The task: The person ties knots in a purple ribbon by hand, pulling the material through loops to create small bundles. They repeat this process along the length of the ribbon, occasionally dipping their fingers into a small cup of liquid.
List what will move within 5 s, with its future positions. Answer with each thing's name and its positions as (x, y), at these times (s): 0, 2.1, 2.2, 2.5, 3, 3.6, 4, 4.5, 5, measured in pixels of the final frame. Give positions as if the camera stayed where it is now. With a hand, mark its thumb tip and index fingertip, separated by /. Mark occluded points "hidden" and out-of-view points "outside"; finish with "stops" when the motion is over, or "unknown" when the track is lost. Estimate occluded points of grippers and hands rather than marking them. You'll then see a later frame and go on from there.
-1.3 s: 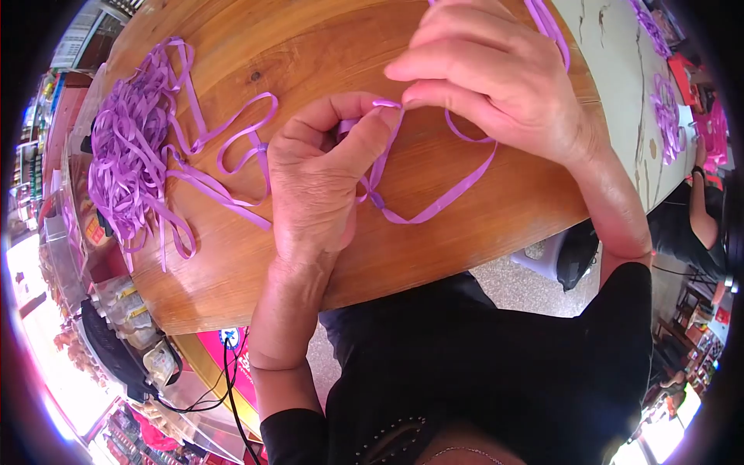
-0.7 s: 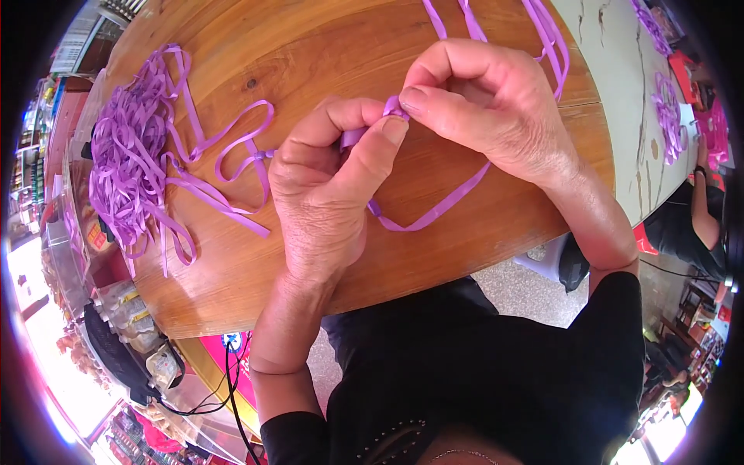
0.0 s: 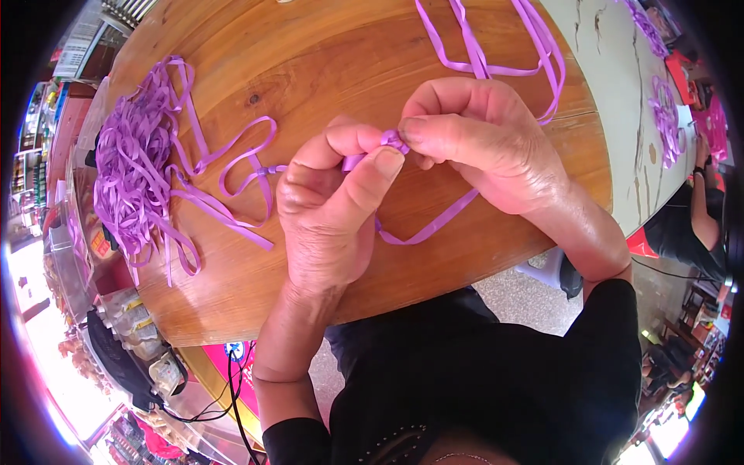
purple ribbon with small clasp beads: (393, 141) (406, 150) (405, 150) (415, 147) (407, 148) (394, 132) (382, 135) (407, 139) (391, 95)
left hand: (398, 163)/(389, 139) (405, 173)/(401, 148) (405, 174)/(400, 147) (404, 172)/(396, 142) (395, 162)/(390, 139) (371, 147)/(366, 136) (363, 150)/(354, 133) (387, 157)/(386, 140) (304, 196)/(297, 170)
right hand: (413, 128)/(407, 136) (428, 158)/(434, 146) (427, 161)/(434, 147) (436, 141)/(434, 126) (424, 180)/(383, 111) (435, 129)/(435, 107) (471, 108)/(450, 24) (443, 133)/(443, 103) (629, 21)/outside

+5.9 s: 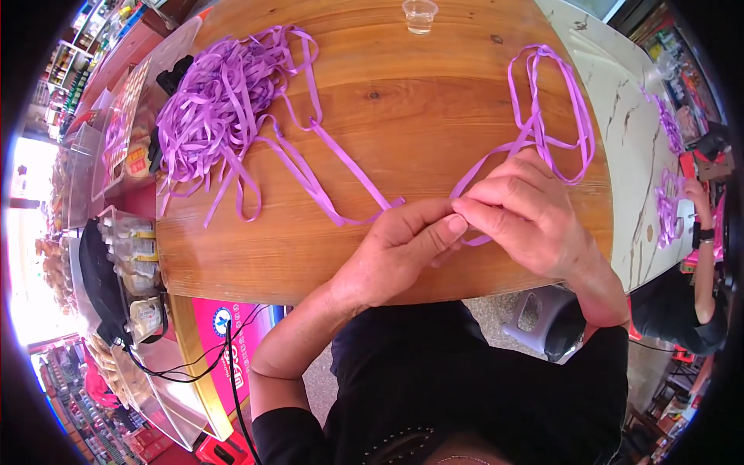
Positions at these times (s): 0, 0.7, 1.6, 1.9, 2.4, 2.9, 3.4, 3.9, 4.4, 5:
purple ribbon with small clasp beads: (398, 203) (453, 196) (353, 217) (434, 189) (480, 168) (481, 160) (447, 149) (415, 148) (429, 160) (441, 153)
left hand: (459, 222)/(476, 226) (350, 208)/(354, 208) (324, 221)/(317, 197) (427, 219)/(393, 173) (349, 211)/(348, 204) (315, 207)/(315, 199) (303, 199)/(300, 188) (200, 160)/(220, 144) (277, 180)/(279, 154) (269, 206)/(254, 190)
right hand: (482, 232)/(467, 203) (549, 193)/(555, 185) (505, 195)/(506, 160) (438, 232)/(421, 162) (635, 150)/(613, 134) (672, 158)/(657, 144) (650, 151)/(636, 139) (572, 151)/(563, 143) (612, 150)/(604, 132) (654, 112)/(647, 96)

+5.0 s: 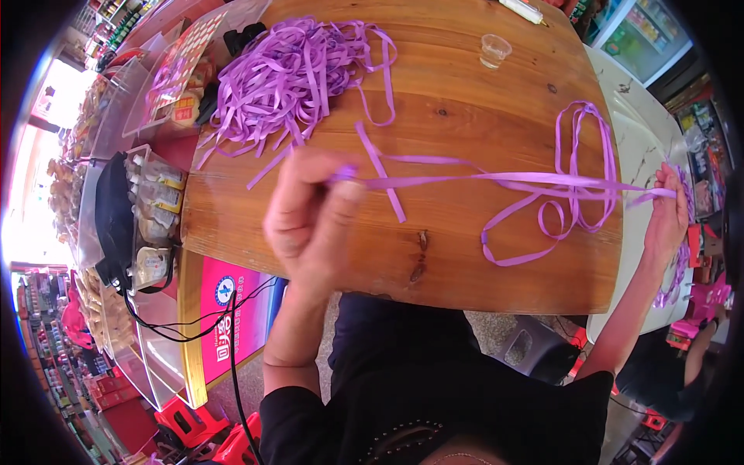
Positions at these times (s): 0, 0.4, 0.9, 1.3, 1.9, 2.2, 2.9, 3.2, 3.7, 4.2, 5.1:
purple ribbon with small clasp beads: (494, 177) (480, 199) (528, 219) (515, 209) (520, 213) (514, 234) (492, 219) (490, 222) (495, 226) (490, 229) (490, 240)
left hand: (354, 183)/(346, 164) (226, 182)/(233, 160) (521, 208)/(530, 201) (490, 188)/(497, 190) (497, 214)/(499, 203) (479, 217)/(487, 202) (483, 223)/(483, 214) (483, 224)/(485, 212) (482, 228)/(486, 215) (486, 232)/(486, 219) (485, 248)/(485, 231)
right hand: (671, 179)/(667, 164) (645, 177)/(634, 169) (525, 187)/(534, 151) (527, 192)/(516, 165) (535, 218)/(529, 192) (562, 210)/(552, 179) (504, 227)/(501, 206) (500, 228)/(498, 209) (497, 232)/(498, 212) (499, 237)/(495, 220) (494, 249)/(497, 233)

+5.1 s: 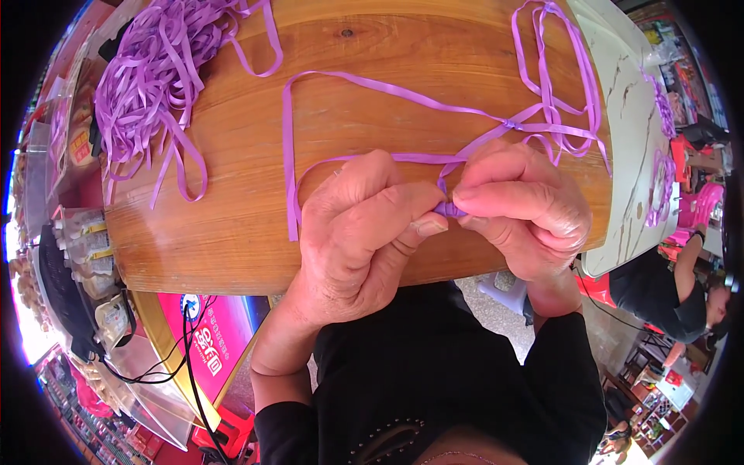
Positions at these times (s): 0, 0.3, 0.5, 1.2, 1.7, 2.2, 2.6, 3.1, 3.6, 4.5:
purple ribbon with small clasp beads: (448, 209) (448, 210) (450, 206) (456, 189) (462, 180) (452, 193) (465, 223) (451, 182) (460, 178) (474, 191)
left hand: (443, 219)/(436, 196) (442, 222)/(439, 197) (444, 217)/(442, 192) (452, 199)/(453, 177) (449, 191)/(449, 171) (451, 204)/(444, 178) (453, 239)/(450, 212) (453, 189)/(443, 172) (452, 182)/(458, 177) (473, 196)/(471, 185)
right hand: (456, 220)/(457, 202) (455, 219)/(457, 198) (460, 220)/(463, 198) (463, 202)/(468, 177) (456, 220)/(466, 133) (469, 217)/(467, 161) (474, 243)/(483, 206) (467, 232)/(462, 200) (483, 194)/(489, 156) (496, 193)/(492, 176)

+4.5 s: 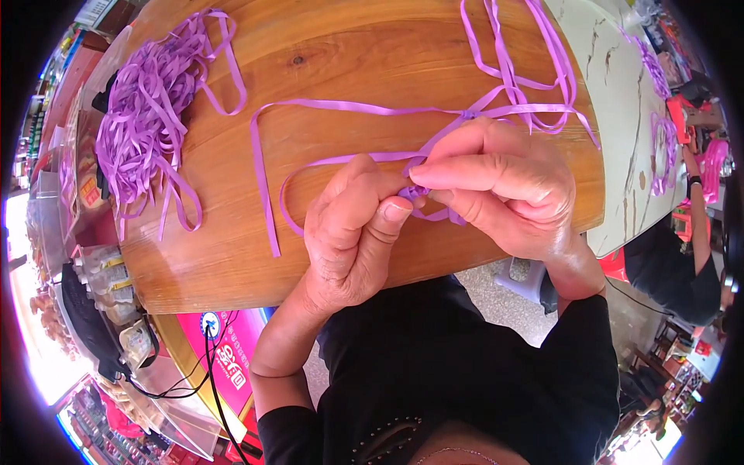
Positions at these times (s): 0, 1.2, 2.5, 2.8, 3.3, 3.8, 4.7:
purple ribbon with small clasp beads: (413, 192) (402, 188) (413, 221) (403, 188) (400, 190) (398, 203) (391, 173)
left hand: (413, 197)/(413, 187) (405, 193)/(399, 184) (419, 226)/(409, 218) (399, 196)/(395, 193) (395, 197)/(392, 191) (409, 211)/(403, 197) (393, 178)/(388, 174)
right hand: (439, 190)/(422, 175) (431, 187)/(412, 179) (421, 233)/(412, 203) (400, 215)/(383, 151) (414, 208)/(402, 157) (410, 216)/(405, 183) (405, 182)/(385, 156)

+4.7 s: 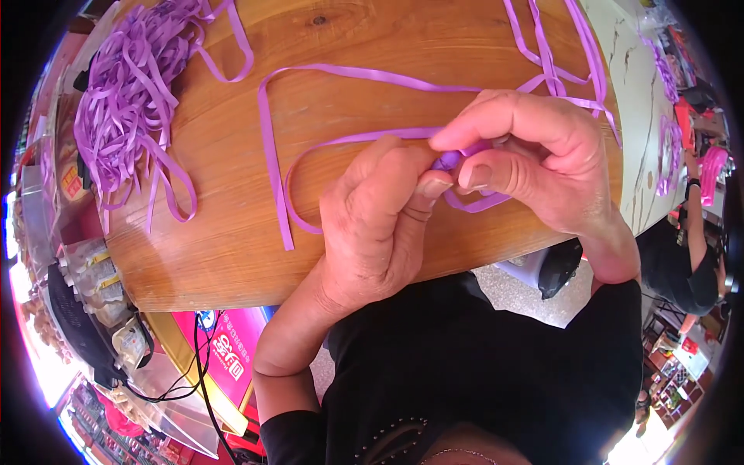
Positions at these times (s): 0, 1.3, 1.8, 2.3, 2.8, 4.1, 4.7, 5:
purple ribbon with small clasp beads: (449, 160) (458, 168) (459, 170) (464, 177) (467, 198) (465, 183) (484, 226) (484, 231)
left hand: (450, 167)/(445, 162) (449, 191)/(459, 163) (451, 182)/(464, 155) (453, 177)/(457, 170) (475, 212)/(464, 185) (464, 190)/(464, 169) (484, 241)/(470, 212) (477, 249)/(470, 217)
right hand: (466, 174)/(441, 139) (477, 174)/(467, 145) (485, 174)/(473, 145) (470, 178)/(472, 154) (480, 199)/(485, 177) (478, 200)/(480, 150) (492, 247)/(499, 199) (490, 248)/(500, 234)

